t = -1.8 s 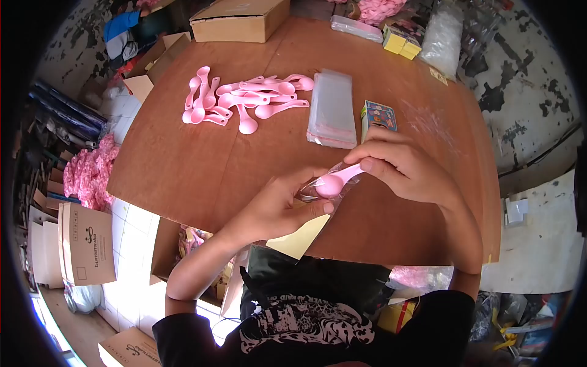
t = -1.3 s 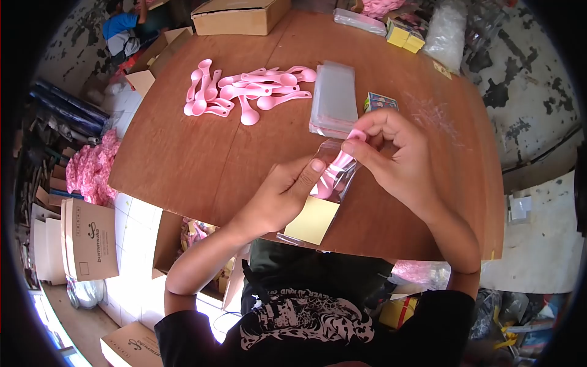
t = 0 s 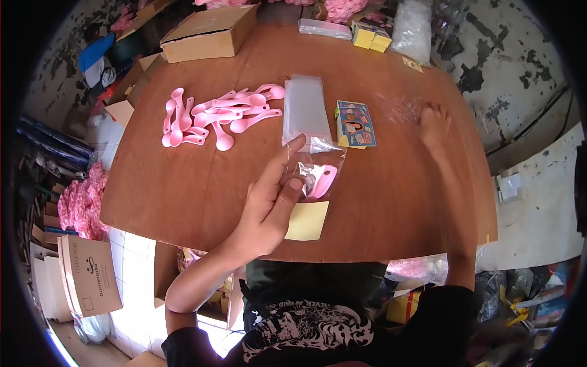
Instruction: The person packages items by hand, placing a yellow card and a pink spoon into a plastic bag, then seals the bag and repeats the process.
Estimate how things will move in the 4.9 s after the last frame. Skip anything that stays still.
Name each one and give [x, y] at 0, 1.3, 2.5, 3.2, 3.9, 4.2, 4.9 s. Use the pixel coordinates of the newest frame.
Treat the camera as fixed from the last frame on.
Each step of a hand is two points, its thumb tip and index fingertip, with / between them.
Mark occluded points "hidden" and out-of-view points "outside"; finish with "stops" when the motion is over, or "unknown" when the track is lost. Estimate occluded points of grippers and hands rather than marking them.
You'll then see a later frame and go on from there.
pink plastic spoon: [322, 183] [320, 186] [315, 183] [200, 271] hidden hidden hidden
clear plastic bag: [313, 186] [317, 184] [308, 205] [198, 277] hidden hidden hidden
yellow card: [307, 220] [315, 214] [308, 214] [197, 280] hidden hidden hidden
clear plastic bag: hidden hidden hidden hidden [303, 118] [302, 112] [288, 153]
left hand: [297, 178]/[301, 140] [306, 189]/[305, 168] [293, 185]/[296, 176] [202, 295]/[194, 276] [288, 142]/[294, 118] [290, 150]/[297, 120] [284, 136]/[280, 118]
right hand: [411, 111]/[411, 107] [329, 177]/[322, 173] [327, 193]/[322, 183] [314, 129]/[316, 123] [315, 116]/[312, 115] [320, 105]/[320, 104] [365, 140]/[360, 129]

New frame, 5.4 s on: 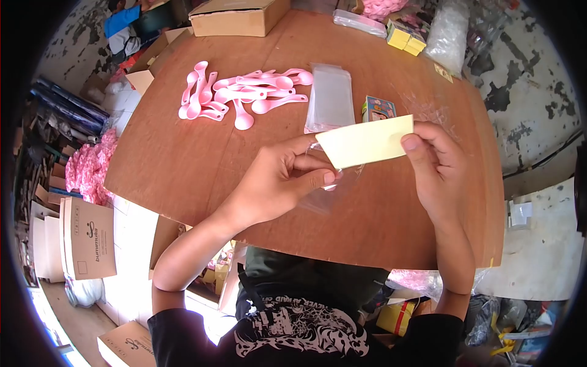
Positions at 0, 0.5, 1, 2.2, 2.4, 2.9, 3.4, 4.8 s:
clear plastic bag: [328, 183] [333, 210] hidden [316, 205] [324, 210] [334, 212] [340, 214] [360, 193]
yellow card: [367, 142] [333, 209] hidden [308, 225] [315, 230] [323, 236] [333, 238] [353, 220]
pink plastic spoon: hidden hidden hidden [336, 165] [356, 157] [354, 179] [351, 203] [367, 199]
left hand: [328, 172]/[332, 141] [339, 207]/[353, 172] [337, 221]/[357, 187] [318, 214]/[312, 175] [327, 218]/[319, 172] [333, 221]/[333, 180] [341, 211]/[346, 180] [350, 191]/[345, 159]
right hand: [407, 135]/[405, 131] [358, 209]/[353, 189] [341, 233]/[328, 217] [365, 123]/[355, 118] [389, 120]/[377, 111] [381, 140]/[371, 132] [355, 184]/[354, 176] [408, 169]/[406, 140]

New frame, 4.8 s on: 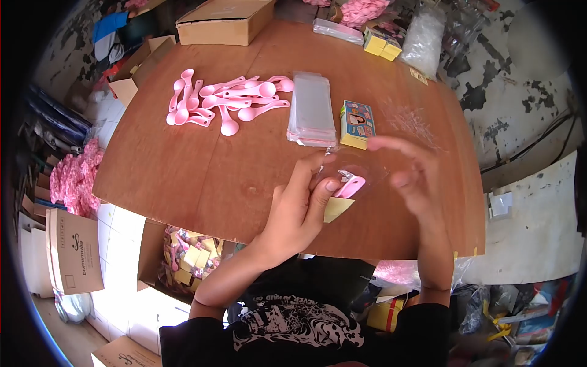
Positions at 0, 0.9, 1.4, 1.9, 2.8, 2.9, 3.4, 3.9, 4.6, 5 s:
clear plastic bag: [341, 183] [315, 193] [307, 209] [304, 209] hidden hidden hidden hidden hidden hidden
yellow card: [337, 208] [309, 214] [305, 213] [304, 214] hidden hidden hidden hidden hidden hidden
pink plastic spoon: [349, 188] [322, 186] [315, 185] [315, 186] hidden hidden hidden hidden hidden hidden
clear plastic bag: hidden hidden hidden hidden [309, 107] [309, 107] [307, 183] [308, 194] [317, 197] [319, 200]
yellow card: hidden hidden hidden hidden hidden hidden [358, 118] [349, 145] [334, 174] [314, 209]
left hand: [333, 182]/[326, 155] [300, 185]/[303, 169] [283, 185]/[293, 183] [295, 203]/[292, 172] [281, 195]/[294, 163] [295, 142]/[307, 115] [301, 179]/[303, 167] [312, 183]/[314, 168] [319, 196]/[324, 182] [330, 176]/[340, 163]
right hand: [383, 159]/[380, 135] [331, 182]/[324, 176] [332, 187]/[322, 184] [320, 204]/[320, 189] [326, 111]/[325, 109] [325, 119]/[323, 117] [369, 139]/[367, 125] [385, 138]/[385, 133] [358, 157]/[359, 151] [336, 192]/[330, 178]

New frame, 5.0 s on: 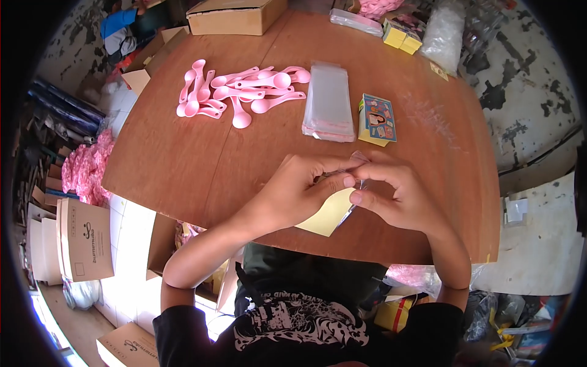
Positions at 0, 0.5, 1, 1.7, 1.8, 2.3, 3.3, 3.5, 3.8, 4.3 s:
clear plastic bag: [334, 202] [302, 192] [289, 190] [323, 208] [321, 215] [319, 235] [331, 203] [343, 203] [351, 170] [331, 191]
yellow card: [327, 212] [298, 221] [286, 218] [316, 233] [311, 241] [306, 256] [316, 237] [333, 237] [330, 232] [327, 226]
pink plastic spoon: [238, 94] [238, 94] [247, 84] [343, 173] [339, 182] [335, 219] [342, 192] [359, 203] [353, 169] [331, 193]
left hand: [347, 177]/[358, 162] [306, 208]/[305, 177] [294, 205]/[290, 173] [326, 189]/[330, 176] [325, 183]/[333, 178] [332, 203]/[329, 203] [324, 180]/[331, 147] [345, 190]/[341, 136] [348, 198]/[322, 110] [326, 198]/[329, 173]
right hand: [353, 195]/[346, 179] [296, 109]/[293, 103] [281, 78]/[277, 70] [356, 154]/[350, 142] [350, 165]/[350, 153] [339, 197]/[339, 188] [413, 130]/[412, 117] [368, 173]/[364, 165] [373, 156]/[373, 150] [348, 183]/[342, 173]

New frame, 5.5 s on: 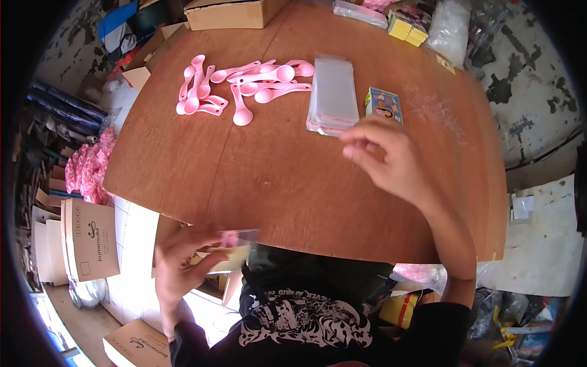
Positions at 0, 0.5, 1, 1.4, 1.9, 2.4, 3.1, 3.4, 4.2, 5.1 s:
clear plastic bag: hidden [333, 95] [334, 97] [336, 92] [331, 104] [314, 179] [345, 193] [353, 189] [323, 200] [284, 182]
yellow card: hidden hidden hidden hidden [387, 110] [436, 115] [370, 178] [356, 189] [314, 214] [274, 222]
left hand: [227, 254]/[218, 230] [285, 197]/[281, 164] [299, 125]/[318, 107] [315, 137]/[325, 114] [321, 102]/[316, 95] [341, 149]/[339, 128] [374, 189]/[373, 164] [377, 177]/[383, 149] [357, 155]/[367, 134] [298, 199]/[288, 151]
right hand: [350, 148]/[347, 136] [348, 106]/[349, 103] [342, 103]/[344, 102] [358, 86]/[355, 88] [391, 124]/[391, 113] [458, 130]/[457, 121] [401, 167]/[401, 159] [385, 181]/[380, 168] [348, 185]/[340, 175] [283, 72]/[273, 67]

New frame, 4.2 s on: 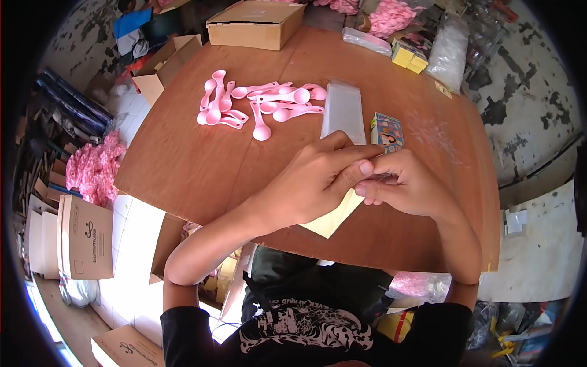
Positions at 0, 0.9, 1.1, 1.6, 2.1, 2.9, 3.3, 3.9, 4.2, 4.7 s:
clear plastic bag: [341, 202] [303, 190] [302, 190] [335, 205] [323, 199] [331, 202] [338, 201] [349, 210] [356, 202] [357, 201]
yellow card: [332, 215] [292, 225] [292, 223] [322, 235] [318, 208] [324, 209] [320, 230] [340, 231] stops
pink plastic spoon: [284, 96] [279, 92] [316, 81] [392, 133] [376, 142] [393, 155] [415, 157] [376, 170] [373, 175] [355, 193]
left hand: [370, 165]/[377, 150] [314, 205]/[307, 164] [315, 205]/[307, 162] [348, 219]/[343, 174] outside/[421, 328] [347, 188]/[336, 172] [340, 194]/[342, 189] [360, 200]/[360, 196] [355, 192]/[360, 195] [351, 180]/[362, 189]
right hand: [360, 191]/[353, 184] [300, 95]/[291, 89] [317, 92]/[312, 83] [372, 142]/[368, 142] [355, 161]/[354, 157] [364, 175]/[361, 167] [425, 133]/[389, 143] [379, 154]/[344, 154] [393, 142]/[362, 143] [369, 173]/[362, 154]

